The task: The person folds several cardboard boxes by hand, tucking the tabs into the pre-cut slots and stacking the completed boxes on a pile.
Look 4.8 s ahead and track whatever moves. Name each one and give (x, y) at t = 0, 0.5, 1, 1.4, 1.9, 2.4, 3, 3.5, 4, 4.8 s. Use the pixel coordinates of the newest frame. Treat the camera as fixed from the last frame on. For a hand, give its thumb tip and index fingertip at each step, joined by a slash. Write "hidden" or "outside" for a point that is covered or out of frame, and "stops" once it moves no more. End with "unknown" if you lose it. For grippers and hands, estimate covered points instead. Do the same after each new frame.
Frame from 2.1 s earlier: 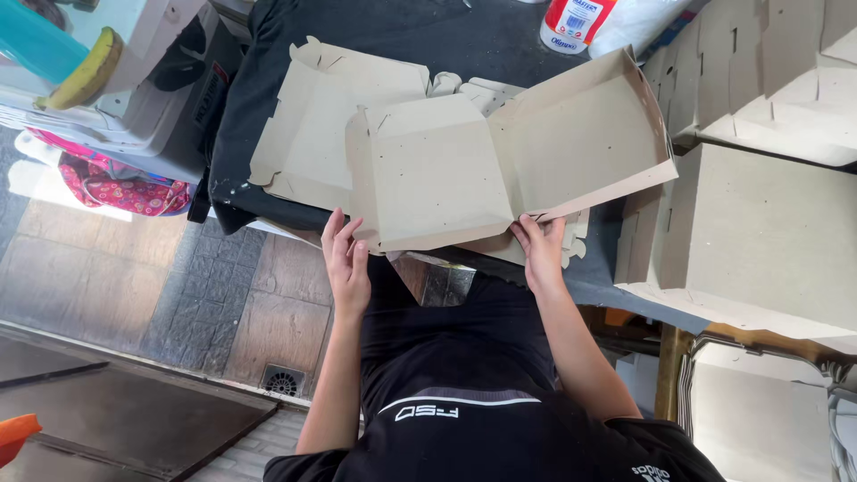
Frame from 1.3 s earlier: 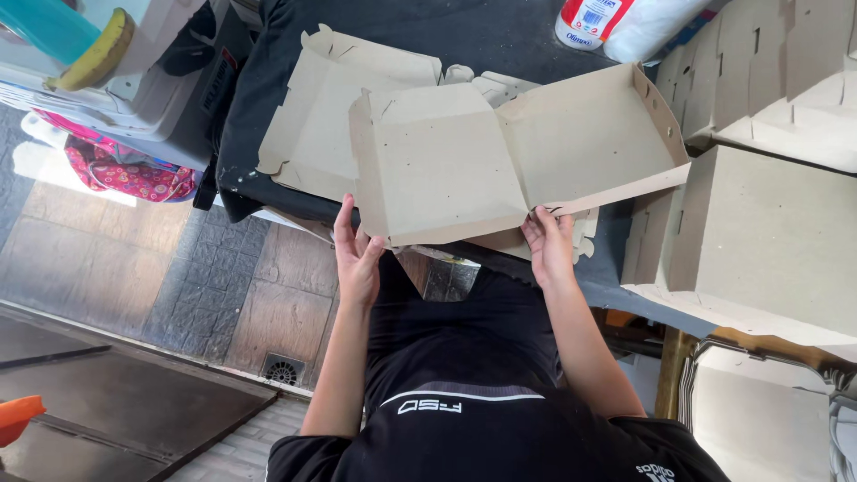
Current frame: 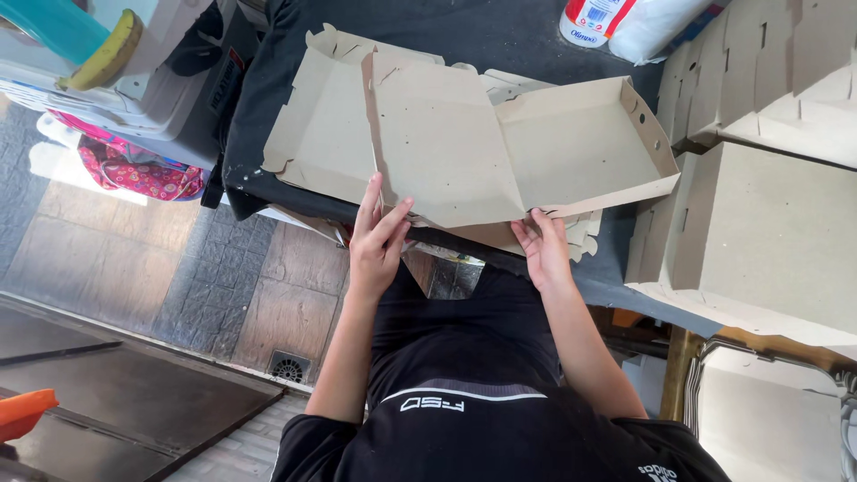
brown cardboard pizza box: (506, 155) (505, 154) (507, 152) (500, 154) (471, 165) (477, 175) (501, 177) (504, 180) (496, 178) (497, 175)
left hand: (406, 220)/(411, 201) (396, 215)/(378, 209) (403, 216)/(391, 219) (403, 213)/(387, 219) (395, 224)/(390, 229) (439, 266)/(442, 274) (454, 288)/(457, 295) (443, 281)/(446, 291) (418, 264)/(426, 274) (415, 243)/(421, 255)
right hand: (536, 209)/(539, 213) (530, 210)/(535, 213) (530, 212)/(534, 215) (525, 216)/(526, 220) (495, 242)/(481, 252) (543, 173)/(542, 154) (533, 68)/(526, 43) (538, 84)/(511, 65) (518, 68)/(484, 43) (519, 61)/(493, 36)

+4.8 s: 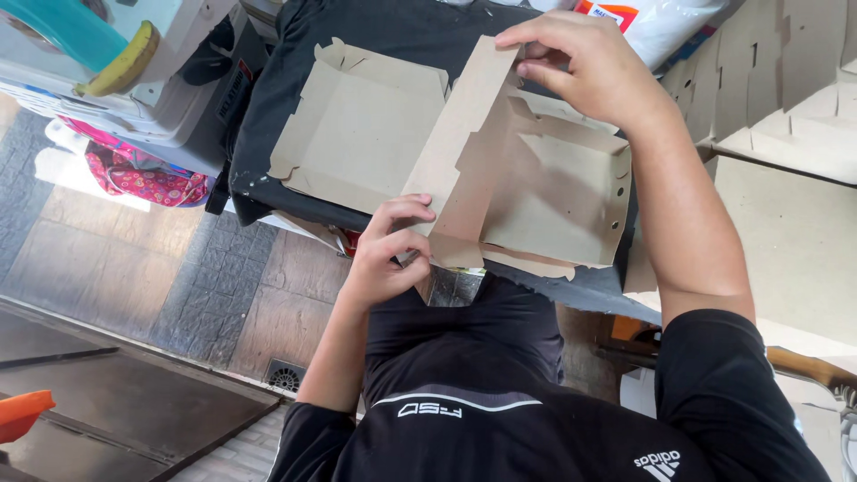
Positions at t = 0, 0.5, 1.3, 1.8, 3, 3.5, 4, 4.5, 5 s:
brown cardboard pizza box: (501, 178) (500, 181) (488, 181) (479, 177) (474, 182) (473, 181) (474, 185) (479, 184) (490, 186)
left hand: (420, 244)/(427, 256) (417, 234)/(425, 245) (389, 224)/(390, 230) (362, 220)/(353, 222) (359, 230)/(349, 226) (358, 230)/(349, 227) (358, 229)/(350, 225) (360, 227)/(352, 225) (393, 224)/(388, 221)
right hand: (523, 71)/(499, 46) (519, 64)/(500, 47) (535, 130)/(508, 116) (517, 133)/(512, 124) (495, 121)/(500, 120) (489, 118)/(493, 120) (490, 115)/(501, 116) (501, 123)/(509, 126) (522, 146)/(513, 140)

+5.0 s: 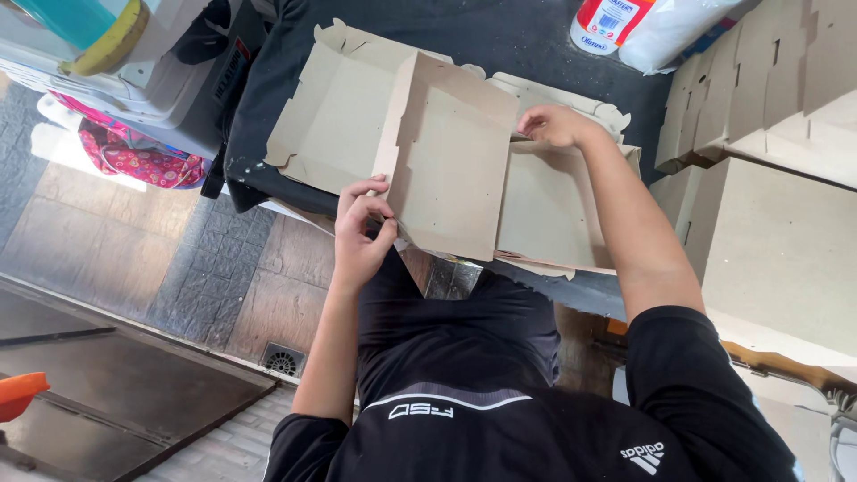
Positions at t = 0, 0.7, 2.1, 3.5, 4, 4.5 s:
brown cardboard pizza box: (495, 181) (510, 182) (515, 181) (498, 154) (490, 158) (469, 157)
left hand: (395, 219)/(389, 217) (427, 216)/(427, 215) (431, 200)/(415, 193) (472, 233)/(457, 203) (495, 247)/(483, 224) (460, 241)/(438, 222)
right hand: (529, 138)/(520, 132) (532, 145)/(528, 140) (661, 181)/(668, 160) (533, 189)/(551, 139) (512, 189)/(523, 141) (483, 226)/(494, 183)

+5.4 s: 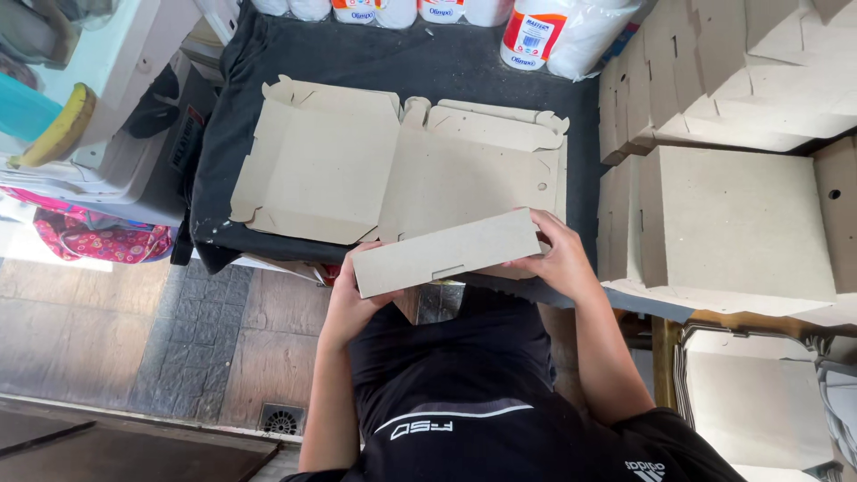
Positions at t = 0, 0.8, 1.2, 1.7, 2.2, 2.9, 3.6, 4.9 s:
brown cardboard pizza box: (449, 254) (603, 229) (710, 224) (792, 240) (757, 211) stops
left hand: (406, 293)/(378, 242) (491, 267)/(487, 232) (544, 275)/(554, 263) (527, 277)/(540, 253) (510, 276)/(517, 254) (506, 252)/(515, 246) (507, 269)/(515, 265) (501, 255)/(499, 260)
right hand: (503, 267)/(513, 214) (672, 298)/(726, 288) (762, 299)/(799, 306) (794, 297)/(807, 283) (703, 305)/(764, 263) (553, 259)/(568, 237) (511, 256)/(523, 232) (503, 254)/(515, 249)

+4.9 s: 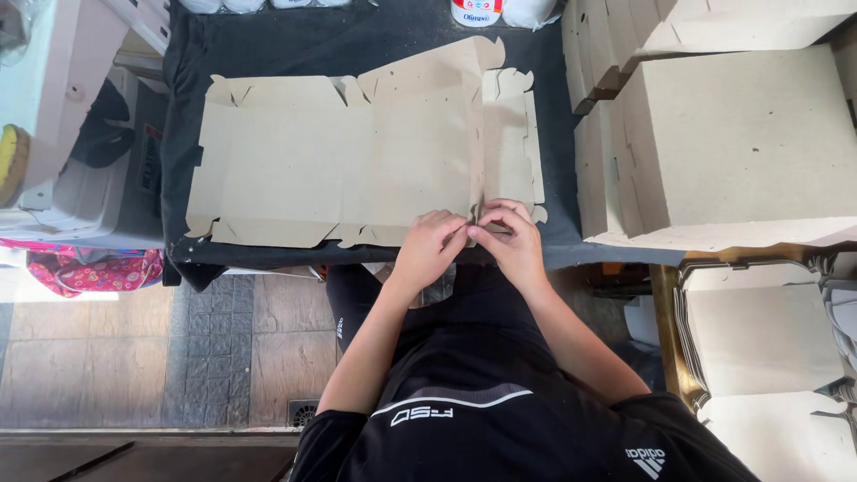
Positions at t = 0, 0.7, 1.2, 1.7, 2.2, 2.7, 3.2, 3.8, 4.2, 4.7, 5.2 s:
brown cardboard pizza box: (351, 161) (351, 163) (354, 168) (353, 170) (344, 176) (346, 199) (338, 199) (336, 192) (352, 172) (427, 147) (403, 166)
left hand: (468, 230)/(467, 234) (465, 234)/(467, 235) (469, 243)/(467, 247) (480, 253)/(472, 234) (452, 252)/(449, 239) (408, 293)/(405, 285) (384, 299)/(385, 291) (405, 276)/(402, 263) (447, 223)/(446, 200) (400, 180)/(392, 137) (345, 166)/(328, 129)
right hand: (470, 228)/(481, 221) (470, 227)/(479, 215) (471, 225)/(483, 227) (473, 228)/(482, 233) (490, 206)/(483, 211) (508, 131)/(481, 128) (456, 172)/(445, 149) (478, 152)/(464, 144) (416, 263)/(409, 234) (418, 236)/(449, 183) (444, 215)/(472, 210)

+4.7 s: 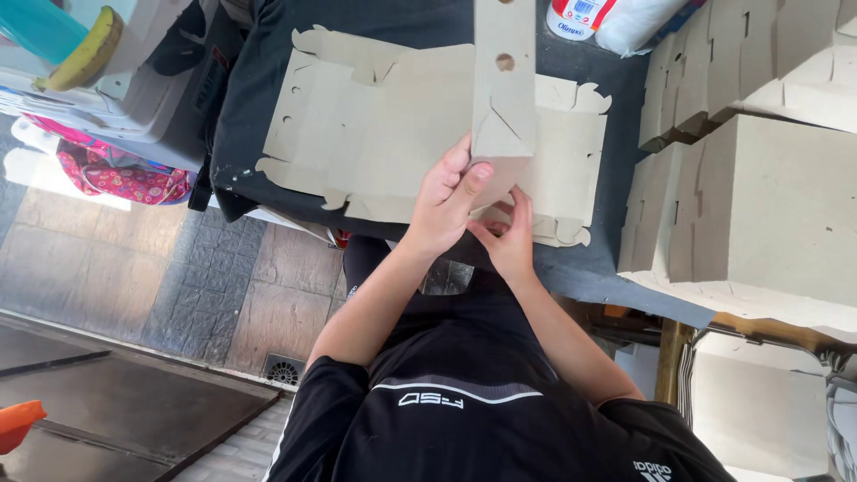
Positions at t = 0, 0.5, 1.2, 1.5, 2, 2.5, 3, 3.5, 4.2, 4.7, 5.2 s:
brown cardboard pizza box: (498, 141) (472, 153) (469, 167) (473, 163) (524, 151) (517, 143) (504, 119) (502, 118) (511, 119) (540, 154) (530, 160)
left hand: (486, 162)/(489, 118) (431, 135)/(423, 95) (445, 181)/(443, 161) (438, 158)/(443, 144) (398, 311)/(431, 216) (409, 225)/(411, 221) (421, 222)/(391, 182) (426, 218)/(420, 175) (444, 220)/(457, 208) (434, 228)/(433, 213) (388, 191)/(376, 183)
right hand: (466, 224)/(510, 181) (505, 209)/(535, 212) (529, 197)/(554, 200) (529, 191)/(554, 194) (573, 162)/(597, 173) (601, 140)/(604, 141) (471, 181)/(466, 139) (453, 210)/(460, 146) (464, 233)/(470, 159) (517, 225)/(538, 187) (508, 252)/(528, 241)

